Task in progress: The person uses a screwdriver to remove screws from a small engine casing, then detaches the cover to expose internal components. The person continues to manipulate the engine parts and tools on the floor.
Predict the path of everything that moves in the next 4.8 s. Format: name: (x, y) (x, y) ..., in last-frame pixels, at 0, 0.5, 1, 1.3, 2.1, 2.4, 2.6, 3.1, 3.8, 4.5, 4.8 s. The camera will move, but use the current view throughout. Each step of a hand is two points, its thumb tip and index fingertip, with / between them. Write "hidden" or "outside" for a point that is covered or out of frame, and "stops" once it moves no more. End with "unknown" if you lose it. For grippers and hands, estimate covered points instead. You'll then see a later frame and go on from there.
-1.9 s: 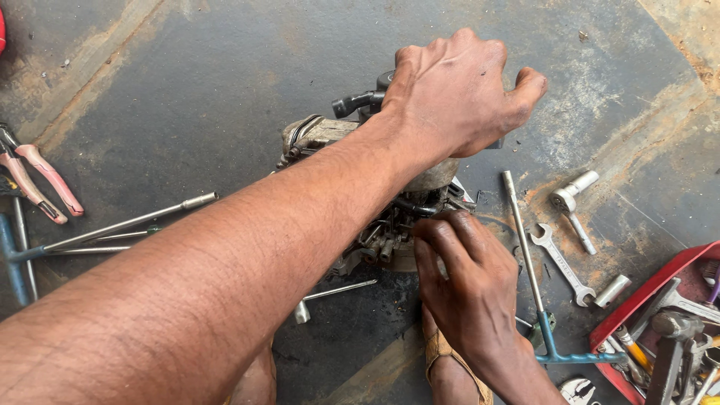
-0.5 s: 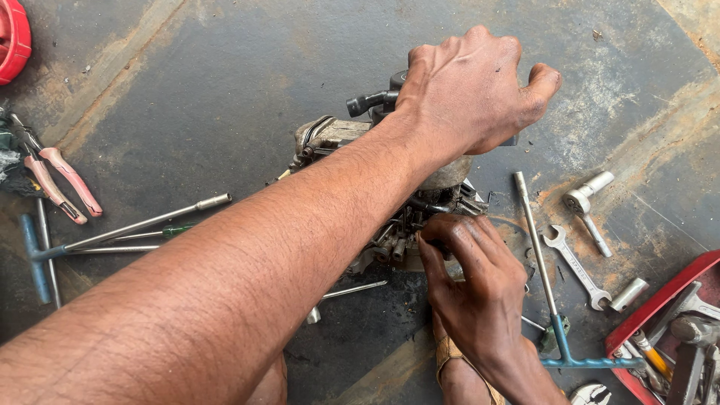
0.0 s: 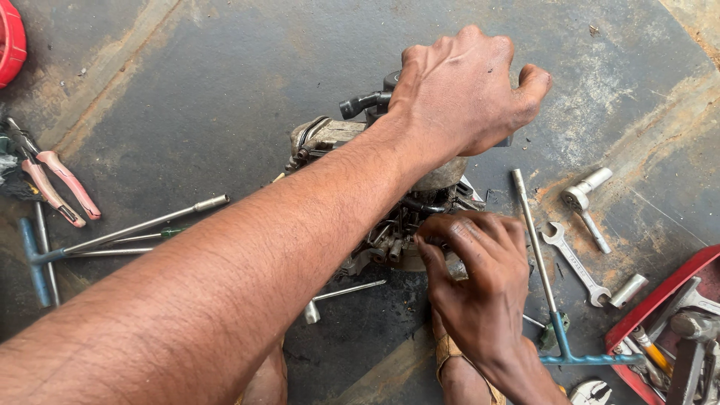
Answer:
left hand: (514, 95)/(522, 90) (514, 94)/(508, 97) (516, 94)/(524, 88) (512, 94)/(512, 96) (530, 64)/(500, 83) (528, 63)/(493, 88) (528, 63)/(496, 79) (526, 65)/(491, 86) (523, 67)/(491, 94) (525, 67)/(494, 94) (525, 62)/(494, 83)
right hand: (419, 244)/(420, 233) (417, 257)/(418, 238) (427, 256)/(431, 227) (420, 265)/(425, 239) (421, 267)/(420, 247) (421, 262)/(420, 246) (425, 255)/(425, 244) (435, 242)/(445, 208) (422, 241)/(417, 211) (420, 257)/(413, 217) (446, 248)/(465, 219)

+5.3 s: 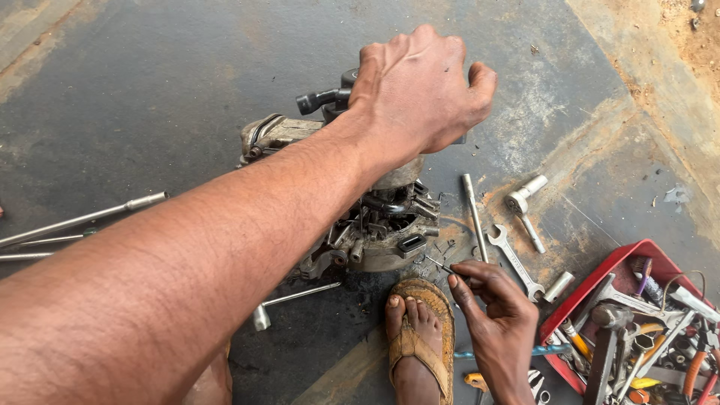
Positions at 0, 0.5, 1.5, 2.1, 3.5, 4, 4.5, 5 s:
long dark screw: (439, 264) (435, 293) hidden (452, 309) (410, 224) (402, 223) stops
left hand: (474, 72)/(439, 88) (467, 80)/(437, 92) (469, 76)/(428, 109) (470, 76)/(429, 109) (470, 80)/(441, 84) (474, 81)/(444, 87) (465, 90)/(468, 67) (463, 87)/(434, 95)
right hand: (452, 287)/(454, 269) (442, 305)/(440, 300) (446, 330)/(452, 319) (459, 326)/(461, 319) (426, 242)/(425, 227) (415, 241)/(412, 225) (418, 232)/(417, 217) (414, 238)/(413, 222)

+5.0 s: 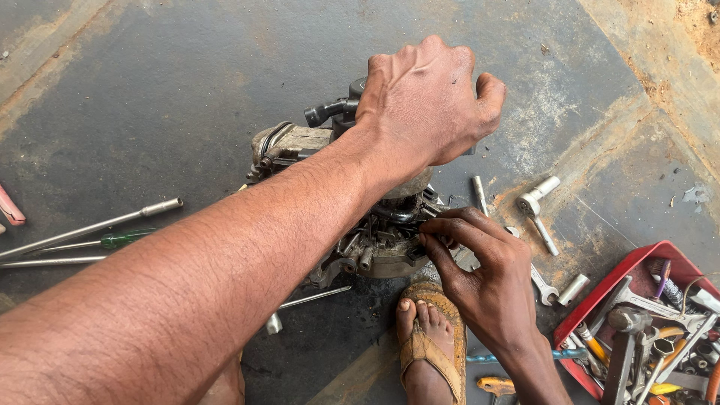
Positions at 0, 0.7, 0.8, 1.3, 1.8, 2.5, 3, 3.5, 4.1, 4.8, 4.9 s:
left hand: (473, 90)/(443, 98) (478, 96)/(456, 82) (477, 91)/(445, 93) (475, 96)/(461, 78) (471, 93)/(440, 100) (474, 94)/(456, 82) (479, 87)/(442, 97) (479, 86)/(445, 86) (479, 91)/(468, 71) (473, 107)/(448, 104) (468, 113)/(463, 89)
right hand: (425, 243)/(424, 226) (424, 241)/(423, 224) (426, 241)/(424, 223) (426, 241)/(425, 226) (421, 239)/(419, 222) (417, 243)/(417, 229) (418, 236)/(416, 224) (417, 238)/(417, 224) (424, 240)/(423, 223) (435, 221)/(430, 204) (435, 219)/(431, 200)

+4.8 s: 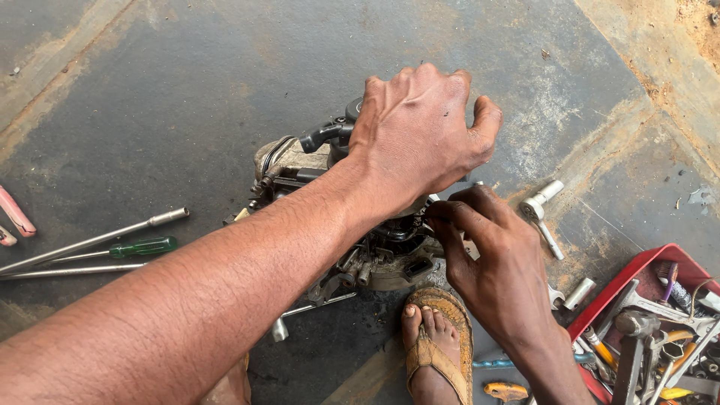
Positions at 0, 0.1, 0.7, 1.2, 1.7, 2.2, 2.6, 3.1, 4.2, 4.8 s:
small engine: (351, 205) (350, 205) (352, 206) (351, 206) (353, 212) (356, 216) stops
long dark screw: hidden hidden hidden (451, 215) (466, 268) (449, 274) stops
green-handled T screwdriver: hidden hidden hidden hidden hidden (521, 333) (521, 333) (520, 332) (491, 390) outside
left hand: (475, 115)/(450, 112) (470, 121)/(465, 97) (466, 122)/(467, 101) (465, 124)/(467, 102) (470, 111)/(442, 115) (470, 123)/(439, 137) (469, 117)/(441, 119) (471, 119)/(440, 120) (462, 124)/(433, 113) (455, 118)/(428, 110)
right hand: (439, 228)/(434, 212) (439, 226)/(435, 208) (446, 217)/(442, 206) (470, 230)/(473, 219) (472, 286)/(477, 273) (459, 317)/(461, 301) (454, 363)/(452, 355) (483, 331)/(489, 321) (506, 399)/(517, 383) (456, 367)/(463, 332)

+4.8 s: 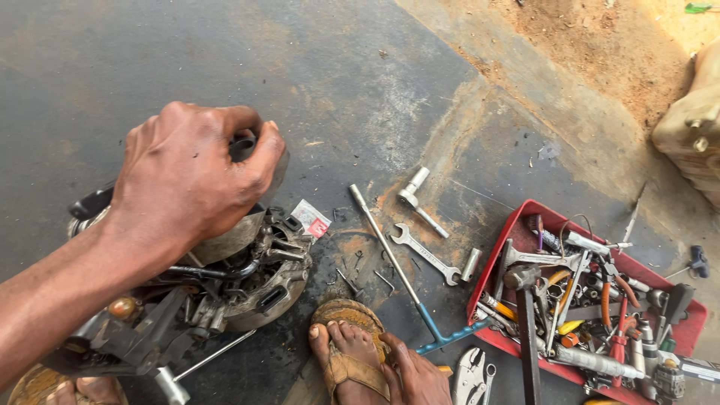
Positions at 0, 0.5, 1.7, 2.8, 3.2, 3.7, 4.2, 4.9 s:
yellow-handled T screwdriver: (443, 370) (443, 370) (377, 271) (359, 274) (354, 285) (352, 289) (352, 302) (345, 315)
green-handled T screwdriver: (424, 396) (447, 397) stops
left hand: (268, 138)/(253, 133) (265, 143)/(249, 136) (287, 160)/(260, 156) (288, 161)/(257, 161) (294, 216)/(291, 172) (282, 236)/(288, 175) (277, 226)/(290, 175) (267, 233)/(292, 186)
right hand: (386, 366)/(384, 331) (463, 376)/(476, 344) (361, 274)/(361, 257) (343, 279)/(341, 263) (332, 288)/(336, 281) (315, 300)/(313, 295) (314, 309)/(314, 309) (307, 319)/(304, 310)

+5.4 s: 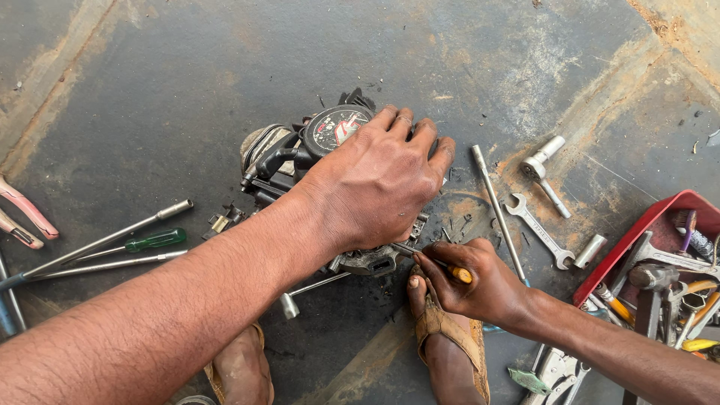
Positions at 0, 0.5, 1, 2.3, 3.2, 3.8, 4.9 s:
small engine: (332, 191) (338, 178) (339, 177) (333, 181) (333, 184) stops
yellow-handled T screwdriver: (459, 273) (469, 261) (478, 250) (468, 261) (469, 263) (465, 270) (463, 270)
left hand: (403, 182)/(439, 135) (434, 152)/(439, 142) (424, 186)/(447, 131) (420, 164)/(435, 138) (430, 173)/(438, 138) (427, 177)/(436, 137) (428, 186)/(442, 135)
right hand: (420, 269)/(416, 259) (466, 249)/(445, 223) (456, 270)/(448, 234) (459, 323)/(457, 289) (480, 271)/(466, 252) (482, 291)/(473, 301) (470, 299)/(479, 279)

